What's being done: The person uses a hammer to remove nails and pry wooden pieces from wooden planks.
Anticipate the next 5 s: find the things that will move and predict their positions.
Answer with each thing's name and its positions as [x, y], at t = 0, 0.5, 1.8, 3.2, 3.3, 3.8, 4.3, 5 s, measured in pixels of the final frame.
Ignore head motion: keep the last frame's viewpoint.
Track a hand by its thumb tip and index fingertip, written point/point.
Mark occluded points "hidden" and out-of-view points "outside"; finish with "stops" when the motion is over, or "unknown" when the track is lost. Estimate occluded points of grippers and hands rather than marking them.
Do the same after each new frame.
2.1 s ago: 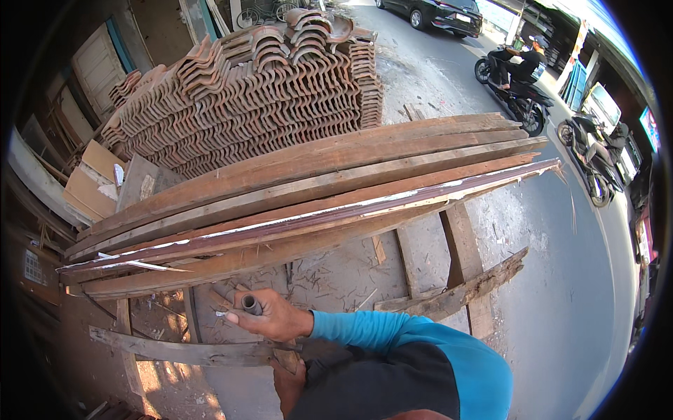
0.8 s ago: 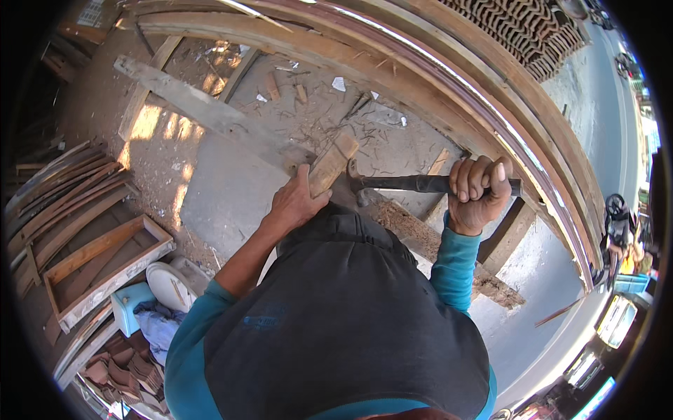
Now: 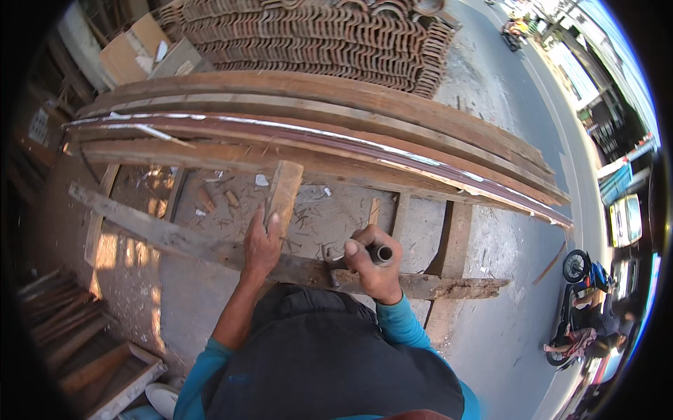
claw hammer with dark pipe handle: [355, 259] [334, 260] [174, 212] [141, 218] [146, 228] [168, 226] [271, 271] [293, 281]
short wooden block: [282, 197] [272, 201] [237, 253] [240, 248] [237, 252] [239, 248] [242, 244] [233, 212]
left hand: [278, 218]/[263, 203] [282, 235]/[248, 208] [244, 276]/[228, 265] [248, 272]/[230, 266] [246, 270]/[229, 266] [239, 272]/[220, 267] [227, 245]/[246, 251] [246, 241]/[218, 230]
right hand: [354, 244]/[359, 259] [357, 219]/[365, 234] [131, 190]/[140, 192] [126, 188]/[145, 190] [136, 200]/[153, 201] [147, 218]/[166, 224] [299, 273]/[306, 279] [305, 255]/[319, 268]

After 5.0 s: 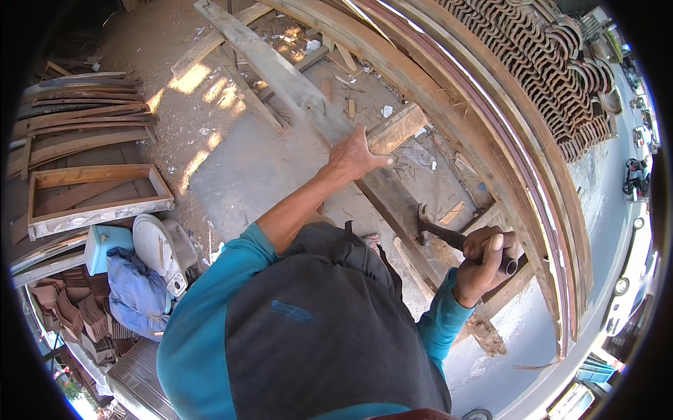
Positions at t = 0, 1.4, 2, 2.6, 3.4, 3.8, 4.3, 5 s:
claw hammer with dark pipe handle: [461, 241] [282, 44] [346, 100] [422, 154] [385, 115] [364, 103] outside [224, 15]
short wooden block: [393, 131] [336, 130] [336, 126] [377, 108] [270, 96] [266, 92] [253, 49] [259, 56]
left hand: [389, 165]/[362, 134] [326, 156]/[317, 139] [326, 154]/[312, 139] [367, 130]/[351, 108] [269, 112]/[262, 116] [261, 98]/[253, 111] [243, 49]/[250, 65] [254, 49]/[258, 65]
right hand: [497, 231]/[487, 246] outside/[301, 6] [388, 107]/[394, 114] [476, 137]/[466, 159] [409, 91]/[419, 105] [371, 82]/[382, 95] outside [196, 7]/[212, 6]

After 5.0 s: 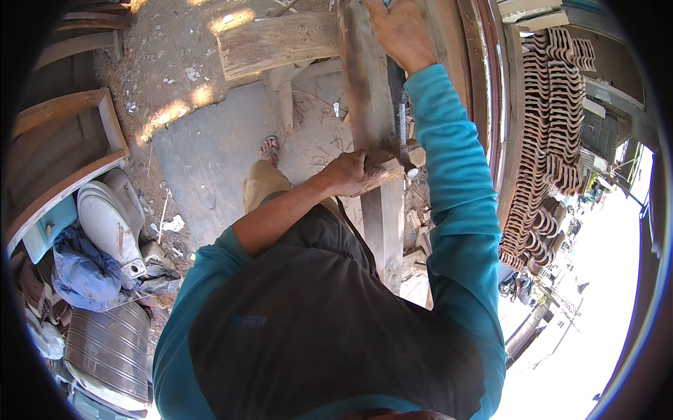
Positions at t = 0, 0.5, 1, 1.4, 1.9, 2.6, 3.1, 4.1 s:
claw hammer with dark pipe handle: [396, 82] [425, 123] [444, 114] [461, 159] [478, 276] [447, 294] [463, 264] [461, 54]
short wooden block: [379, 174] [383, 176] [389, 158] [385, 160] [383, 146] [444, 194] [374, 108] [258, 34]
left hand: [386, 175]/[363, 161] [387, 177]/[368, 156] [374, 181]/[360, 154] [374, 181]/[359, 152] [383, 170]/[353, 143] [425, 219]/[430, 181] [369, 150]/[342, 114] [263, 59]/[241, 56]
right hand: outside/[384, 10] [425, 48]/[426, 59] [457, 12]/[445, 28] [483, 80]/[470, 100] [497, 289]/[488, 283] [460, 296]/[453, 292] [494, 266]/[483, 265] [537, 54]/[517, 70]

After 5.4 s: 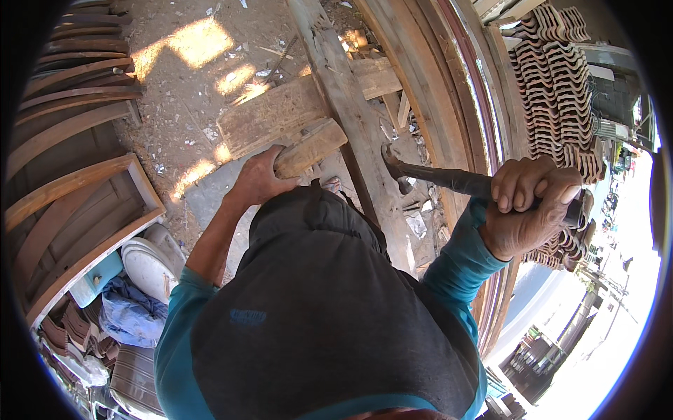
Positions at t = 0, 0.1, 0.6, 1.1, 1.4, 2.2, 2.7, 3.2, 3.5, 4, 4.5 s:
claw hammer with dark pipe handle: [468, 183] [459, 164] [368, 71] [352, 73] [336, 71] [361, 102] [366, 90] [454, 227] [449, 289] [454, 311] [449, 285]
short wooden block: [309, 148] [345, 149] [365, 147] [370, 152] [372, 152] [363, 147] [364, 145] [353, 138] [356, 160] [448, 217] [425, 176]
left hand: [294, 175]/[278, 144] [330, 177]/[315, 147] [359, 170]/[342, 150] [367, 171]/[349, 153] [367, 166]/[349, 151] [362, 167]/[342, 146] [359, 168]/[339, 147] [354, 141]/[339, 132] [357, 151]/[346, 151] [435, 235]/[428, 197] [410, 203]/[396, 162]
right hand: [576, 183]/[542, 192] [570, 134]/[531, 158] outside/[355, 10] [282, 6]/[309, 9] outside/[306, 6] [332, 8]/[364, 33] [391, 74]/[406, 97] [449, 271]/[440, 267] [418, 332]/[421, 332] [441, 335]/[435, 334] [470, 288]/[457, 290]

